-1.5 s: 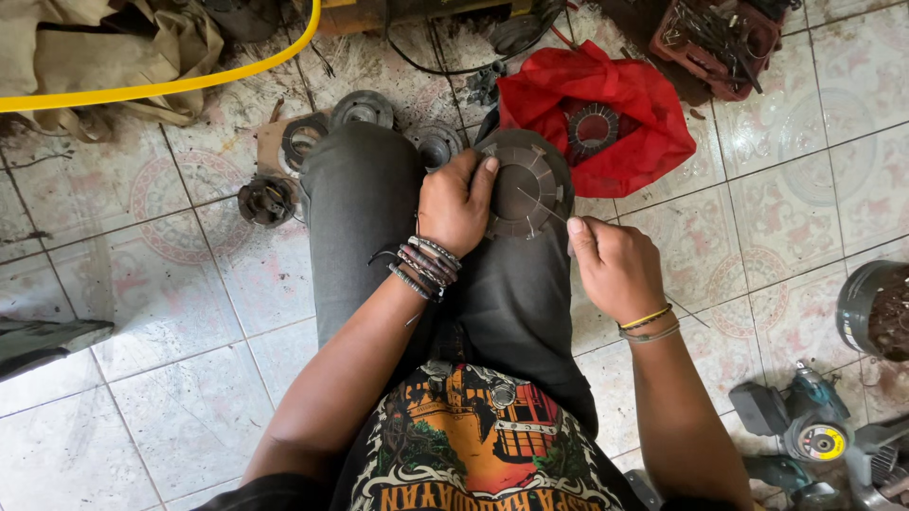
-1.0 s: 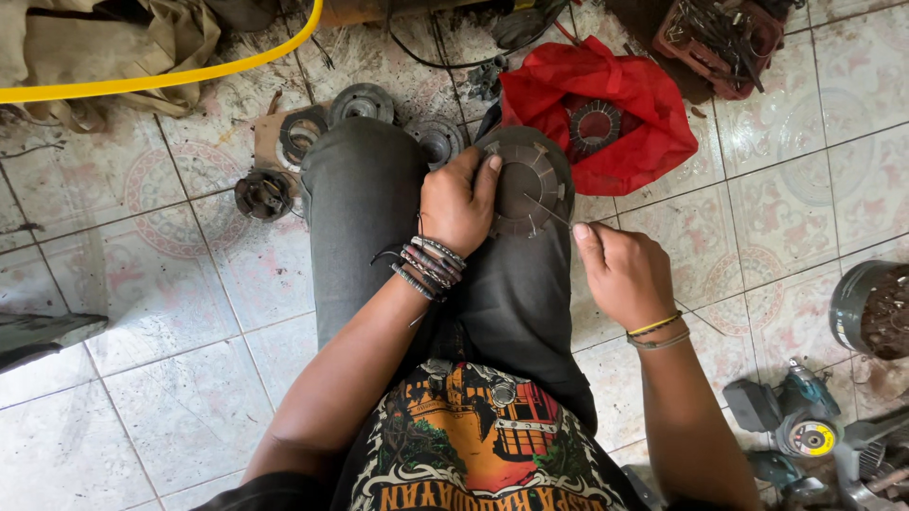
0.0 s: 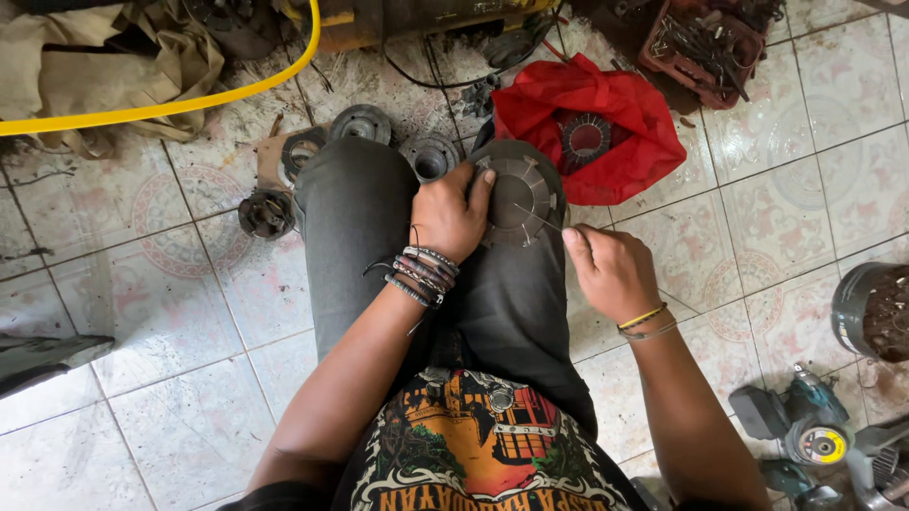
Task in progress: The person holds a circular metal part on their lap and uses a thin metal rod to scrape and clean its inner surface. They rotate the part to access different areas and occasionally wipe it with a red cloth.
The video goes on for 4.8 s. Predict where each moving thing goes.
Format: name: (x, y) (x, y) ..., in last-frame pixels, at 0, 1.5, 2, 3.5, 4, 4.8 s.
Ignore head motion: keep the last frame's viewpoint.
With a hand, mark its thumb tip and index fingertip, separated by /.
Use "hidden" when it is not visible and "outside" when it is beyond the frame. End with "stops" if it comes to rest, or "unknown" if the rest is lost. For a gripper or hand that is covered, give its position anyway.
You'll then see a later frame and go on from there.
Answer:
brown grooved clutch plate ring: (508, 200) (532, 224) (525, 220) (474, 219) stops
thin hacksaw blade: (608, 261) (620, 251) (624, 253) (590, 217) (588, 218) (603, 218)
left hand: (491, 175)/(479, 187) (499, 211)/(495, 223) (493, 203)/(490, 216) (452, 191)/(430, 209) (460, 189)/(440, 196) (453, 192)/(434, 200)
right hand: (570, 232)/(579, 256) (571, 244)/(584, 246) (574, 243)/(588, 247) (526, 226)/(553, 225) (522, 229)/(550, 226) (540, 225)/(564, 224)

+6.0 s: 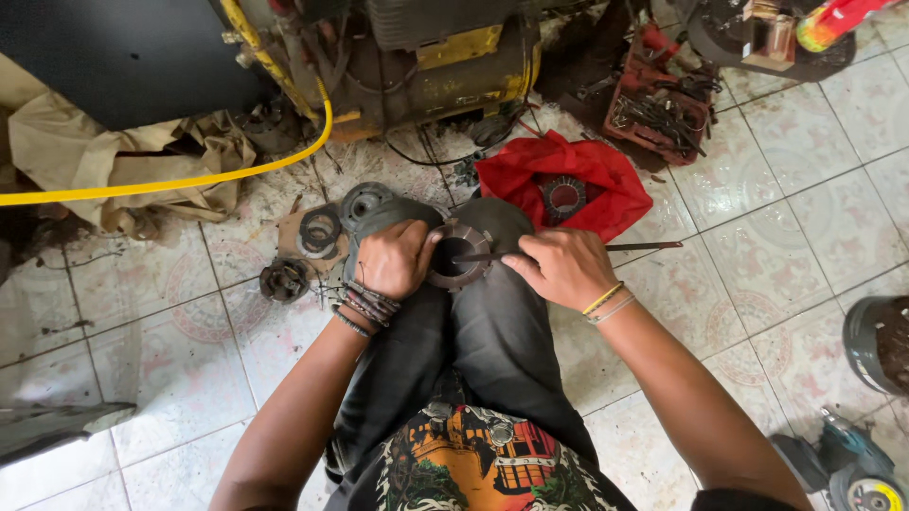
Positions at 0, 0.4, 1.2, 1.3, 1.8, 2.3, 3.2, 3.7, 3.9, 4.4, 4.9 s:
thin hacksaw blade: (567, 251) (563, 245) (584, 249) (580, 248) (579, 251) (565, 246) (567, 249) (579, 248) (564, 250) (567, 246) (590, 252)
right hand: (509, 263)/(534, 261) (509, 263)/(534, 259) (530, 260)/(551, 255) (526, 257)/(548, 254) (528, 263)/(549, 260) (512, 260)/(535, 259) (513, 263)/(537, 259) (527, 251)/(555, 259) (511, 259)/(536, 261) (513, 261)/(536, 256) (541, 262)/(562, 261)

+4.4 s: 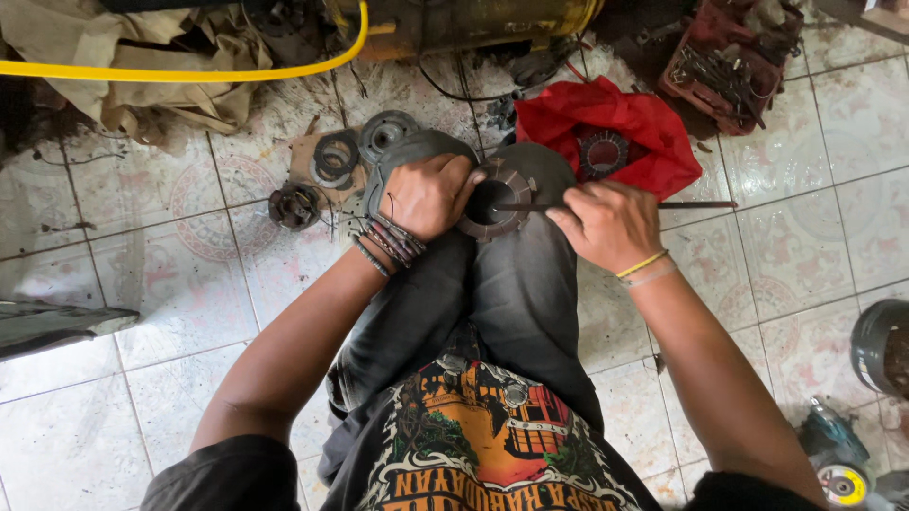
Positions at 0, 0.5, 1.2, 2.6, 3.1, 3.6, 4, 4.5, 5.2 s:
thin hacksaw blade: (614, 206) (638, 215) (648, 225) (619, 213) (628, 215) (648, 218) (663, 214) stops
right hand: (551, 215)/(576, 213) (580, 220)/(603, 221) (594, 219)/(599, 221) (559, 209)/(567, 208) (569, 213)/(573, 208) (589, 216)/(592, 211) stops

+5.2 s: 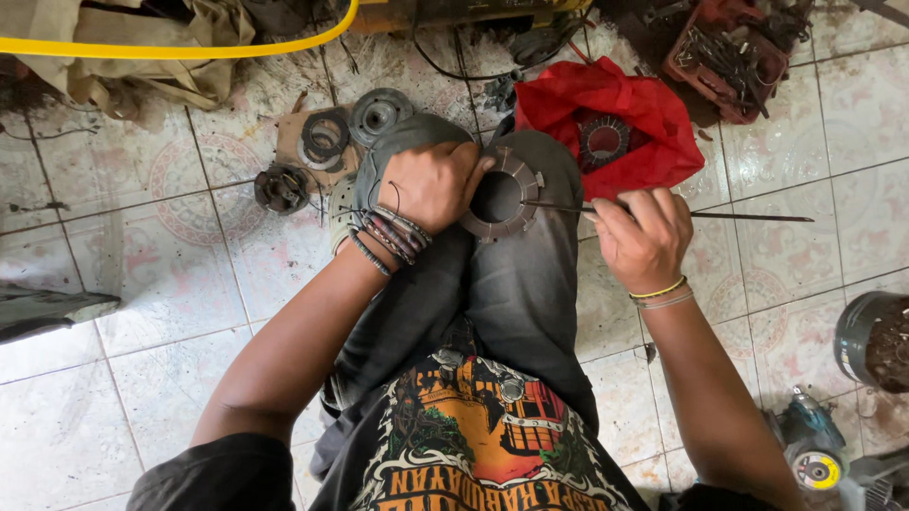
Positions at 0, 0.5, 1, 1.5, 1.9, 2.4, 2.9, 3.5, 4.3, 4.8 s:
brown grooved clutch plate ring: (498, 196) (500, 195) (500, 196) (498, 195) (501, 196) (498, 196) (497, 197) (503, 174) (486, 173) (492, 177)
thin hacksaw blade: (668, 213) (663, 216) (663, 221) (652, 212) (642, 231) (658, 221) (647, 205) (671, 233) (631, 223) (621, 213)
left hand: (487, 162)/(467, 167) (487, 163)/(470, 167) (488, 164)/(469, 167) (487, 162)/(469, 168) (488, 164)/(469, 167) (485, 162)/(466, 168) (484, 162)/(465, 170) (496, 170)/(479, 174) (460, 175)/(461, 174) (485, 146)/(470, 160)
right hand: (593, 216)/(597, 204) (596, 215)/(601, 203) (597, 221)/(598, 204) (583, 212)/(586, 203) (604, 214)/(603, 213) (590, 210)/(609, 229) (580, 207)/(600, 214) (673, 218)/(647, 236) (623, 207)/(605, 214) (610, 203)/(601, 210)

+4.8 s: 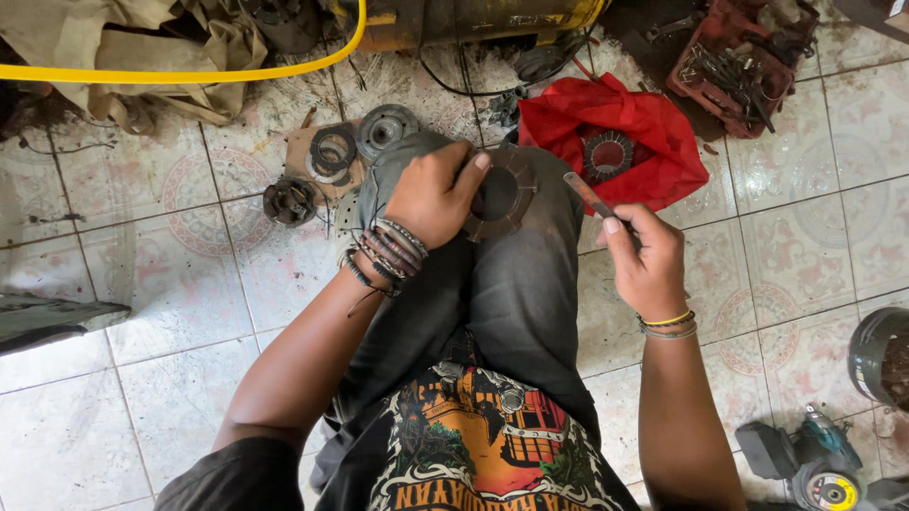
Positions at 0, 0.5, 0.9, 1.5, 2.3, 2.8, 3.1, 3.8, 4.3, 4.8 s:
brown grooved clutch plate ring: (494, 193) (526, 191) (528, 192) (531, 193) (527, 192) (530, 194) (528, 196) stops
thin hacksaw blade: (622, 229) (630, 239) (622, 242) (619, 237) (633, 234) (625, 229) (634, 233) (642, 231) (658, 238) (669, 241)
left hand: (486, 163)/(472, 176) (508, 155)/(507, 172) (513, 155)/(505, 157) (515, 159)/(502, 154) (513, 164)/(498, 160) (515, 166)/(499, 162) (515, 168)/(500, 160) (520, 155)/(511, 170) (525, 167)/(511, 180) (527, 164)/(512, 178)
right hand: (612, 219)/(602, 225) (605, 217)/(592, 221) (588, 218)/(586, 223) (578, 216)/(578, 219) (597, 220)/(596, 223) (582, 216)/(583, 218) (589, 219)/(593, 220) (584, 219)/(590, 218) (596, 225)/(602, 226) (615, 225)/(622, 235)

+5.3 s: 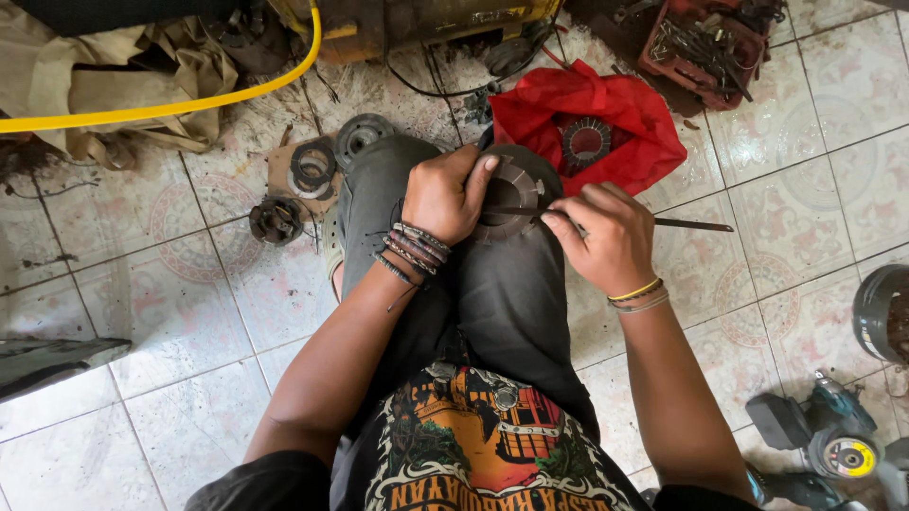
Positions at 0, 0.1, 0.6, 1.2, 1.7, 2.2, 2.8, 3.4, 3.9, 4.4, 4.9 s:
thin hacksaw blade: (608, 217) (628, 221) (629, 215) (627, 216) (627, 222) (625, 218) (628, 216) (648, 219) (614, 218) (623, 223) (642, 227)
right hand: (547, 213)/(553, 210) (571, 215)/(577, 215) (577, 209)/(578, 209) (564, 214)/(570, 211) (557, 218)/(562, 211) (565, 215)/(570, 211) (569, 216)/(572, 212) (591, 210)/(602, 220) (555, 210)/(559, 209) (562, 216)/(568, 214) (579, 220)/(584, 215)

